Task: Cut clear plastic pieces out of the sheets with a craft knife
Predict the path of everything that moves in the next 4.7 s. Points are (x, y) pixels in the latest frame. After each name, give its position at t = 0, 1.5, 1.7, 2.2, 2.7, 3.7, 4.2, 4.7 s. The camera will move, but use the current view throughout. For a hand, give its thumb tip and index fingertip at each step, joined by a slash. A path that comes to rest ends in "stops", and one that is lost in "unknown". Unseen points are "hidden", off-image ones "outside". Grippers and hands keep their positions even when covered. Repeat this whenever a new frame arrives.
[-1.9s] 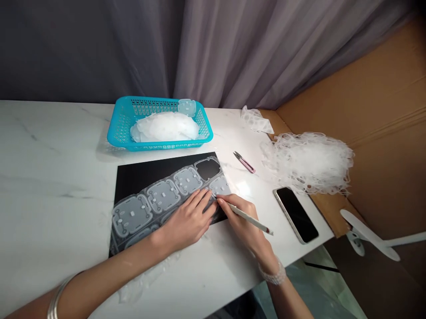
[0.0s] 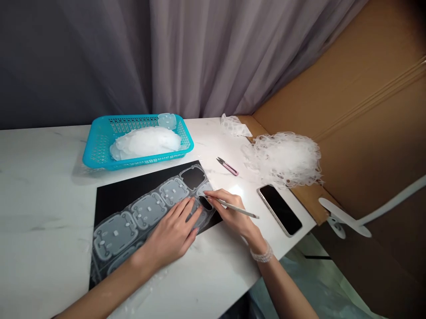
white craft knife: (232, 206) (183, 199) (178, 199) (178, 216) (181, 214) (198, 185) (197, 179) (195, 172)
clear molded plastic sheet: (153, 223) (149, 232) (148, 232) (150, 234) (153, 227) (149, 227) (147, 223) (146, 218)
clear plastic piece: (173, 191) (173, 191) (173, 191) (173, 191) (167, 184) (169, 196) (135, 173) (145, 186)
left hand: (196, 226)/(202, 207) (163, 224)/(161, 199) (163, 225)/(161, 197) (163, 225)/(161, 199) (163, 225)/(162, 197) (170, 188)/(173, 196) (131, 162)/(137, 161) (131, 168)/(145, 164)
right hand: (211, 198)/(204, 193) (159, 194)/(165, 200) (160, 194)/(162, 200) (161, 200)/(158, 198) (165, 192)/(156, 188) (175, 173)/(186, 182) unknown

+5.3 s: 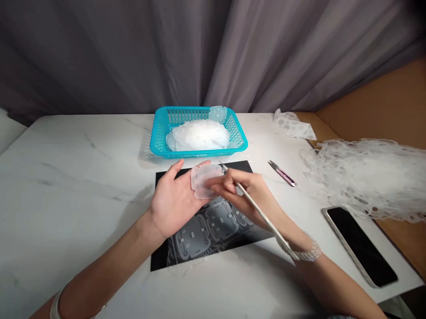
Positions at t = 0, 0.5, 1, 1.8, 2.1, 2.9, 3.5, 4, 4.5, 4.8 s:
white craft knife: (262, 214) (288, 181) (286, 202) (295, 186) (279, 199) (282, 228) (277, 245) (260, 244) (396, 214) (370, 244)
clear molded plastic sheet: (208, 222) (208, 222) (208, 222) (222, 209) (221, 212) (213, 207) (216, 207) (217, 208) (213, 212) (220, 220)
clear plastic piece: (244, 215) (244, 215) (244, 215) (244, 215) (244, 215) (244, 215) (244, 215) (267, 193) (338, 183) (362, 209)
left hand: (186, 158)/(209, 160) (192, 161)/(210, 158) (197, 151)/(202, 133) (196, 185)/(196, 186) (202, 212)/(214, 200) (243, 221)/(244, 202) (241, 222)/(244, 202) (235, 221)/(239, 203) (234, 223)/(243, 206) (258, 182)/(266, 199)
right hand: (220, 181)/(244, 189) (241, 159)/(262, 170) (263, 179)/(279, 187) (289, 172)/(290, 174) (257, 177)/(249, 171) (254, 209)/(247, 204) (258, 218)/(245, 208) (245, 210)/(235, 200) (342, 184)/(332, 177) (314, 209)/(291, 196)

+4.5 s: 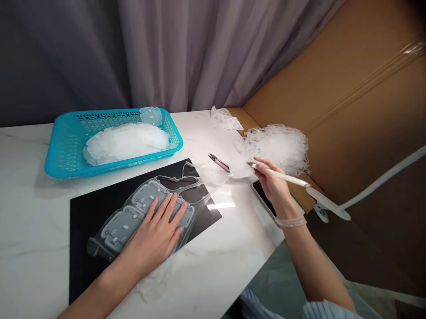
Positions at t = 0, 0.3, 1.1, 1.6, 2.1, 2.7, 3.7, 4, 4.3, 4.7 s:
white craft knife: (280, 175) (255, 206) (234, 209) (231, 212) (227, 197) (278, 225) (273, 215) (271, 216) (270, 216) (241, 205)
clear molded plastic sheet: (150, 222) (147, 231) stops
clear plastic piece: (240, 165) (199, 195) (194, 211) (195, 209) hidden hidden (170, 209) (171, 209) (162, 213) hidden
left hand: (179, 224)/(187, 203) (186, 179)/(200, 192) (204, 201)/(203, 200) (204, 200)/(204, 201) (212, 204)/(214, 204) (207, 201)/(210, 193) (160, 167)/(190, 166) (157, 168)/(190, 166) (159, 168)/(191, 168) (122, 138)/(122, 117)
right hand: (252, 162)/(247, 158) (223, 191)/(209, 184) (208, 204)/(220, 202) (209, 200)/(221, 205) (215, 185)/(222, 191) (218, 196)/(251, 208) (230, 182)/(246, 199) (226, 186)/(245, 203) (225, 186)/(243, 202) (219, 187)/(232, 194)

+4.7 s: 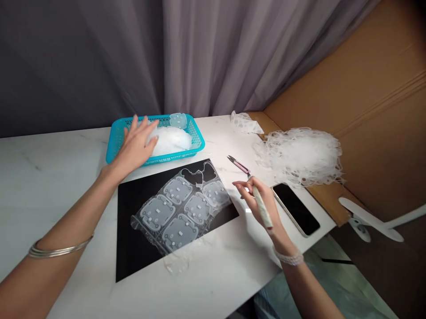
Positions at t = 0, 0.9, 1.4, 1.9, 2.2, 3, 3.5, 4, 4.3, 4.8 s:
white craft knife: (260, 204) (246, 172) (227, 230) (218, 235) (223, 257) (230, 236) (299, 205) (254, 252) (275, 223) (249, 225)
clear molded plastic sheet: (180, 211) (179, 210) (176, 208) (175, 208) (177, 210) (177, 210) (175, 209) (170, 213) stops
clear plastic piece: (198, 208) (198, 208) (198, 208) (198, 208) (198, 208) (196, 201) (249, 190) (174, 213) (176, 210) (190, 198)
left hand: (159, 139)/(160, 122) (193, 201)/(197, 184) (190, 235)/(193, 217) (188, 235)/(193, 219) (188, 236)/(192, 219) (186, 238)/(193, 217) (193, 217)/(199, 209) (154, 187)/(190, 189) (147, 186)/(184, 187) (159, 193)/(186, 193)
right hand: (239, 185)/(252, 193) (243, 162)/(245, 165) (202, 217)/(196, 209) (195, 220)/(187, 219) (201, 230)/(190, 228) (208, 210)/(196, 206) (277, 186)/(273, 178) (235, 224)/(195, 214) (271, 194)/(223, 195) (204, 199)/(229, 210)

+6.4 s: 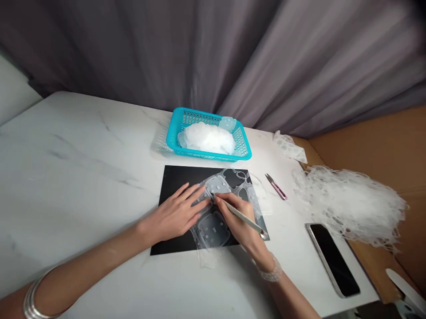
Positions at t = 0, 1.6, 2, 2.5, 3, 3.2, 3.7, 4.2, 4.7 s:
white craft knife: (240, 215) (329, 204) (301, 237) (273, 202) (286, 187) (292, 180) (277, 184) (305, 178) (305, 186)
clear molded plastic sheet: (213, 208) (218, 211) (225, 219) (225, 219) (229, 212) (231, 209) stops
clear plastic piece: (217, 186) (273, 183) (248, 191) (227, 202) (208, 168) (211, 172) (230, 161) (216, 175) hidden
left hand: (201, 214)/(214, 200) (199, 211)/(210, 195) (229, 181)/(236, 192) (241, 201)/(236, 207) (212, 154)/(213, 155) (211, 156)/(219, 156) (198, 153)/(209, 154) (205, 154)/(227, 159) (204, 140)/(209, 123)
right hand: (218, 197)/(214, 197) (286, 184)/(283, 180) (267, 211)/(259, 197) (244, 186)/(258, 197) unknown

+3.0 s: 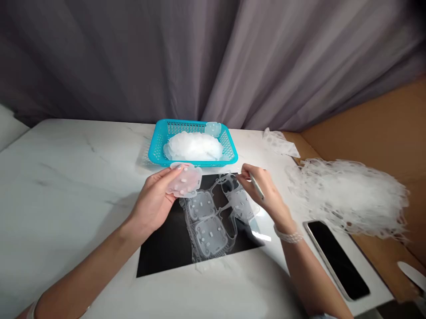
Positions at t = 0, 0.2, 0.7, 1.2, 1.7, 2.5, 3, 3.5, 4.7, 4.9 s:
white craft knife: (262, 191) (265, 184) (250, 190) (276, 181) (276, 190) (219, 196) (204, 239) (203, 264) (297, 222) (283, 231)
clear molded plastic sheet: (210, 224) (210, 220) (210, 220) (210, 220) (210, 220) (193, 219) (190, 210) (190, 212) (199, 219) (197, 223)
clear plastic piece: (184, 180) (188, 184) (206, 170) (194, 186) hidden hidden hidden hidden hidden hidden
clear plastic piece: (201, 206) (201, 206) (201, 206) (201, 206) (201, 206) (201, 206) (201, 206) (201, 206) (256, 192) (237, 195)
left hand: (185, 166)/(188, 166) (185, 168)/(194, 166) (173, 166)/(189, 164) (178, 167)/(204, 169) (185, 150)/(188, 132) (176, 234)/(185, 218) (174, 236)/(178, 223) (172, 235)/(180, 225) (173, 238)/(185, 220) (178, 231)/(188, 222)

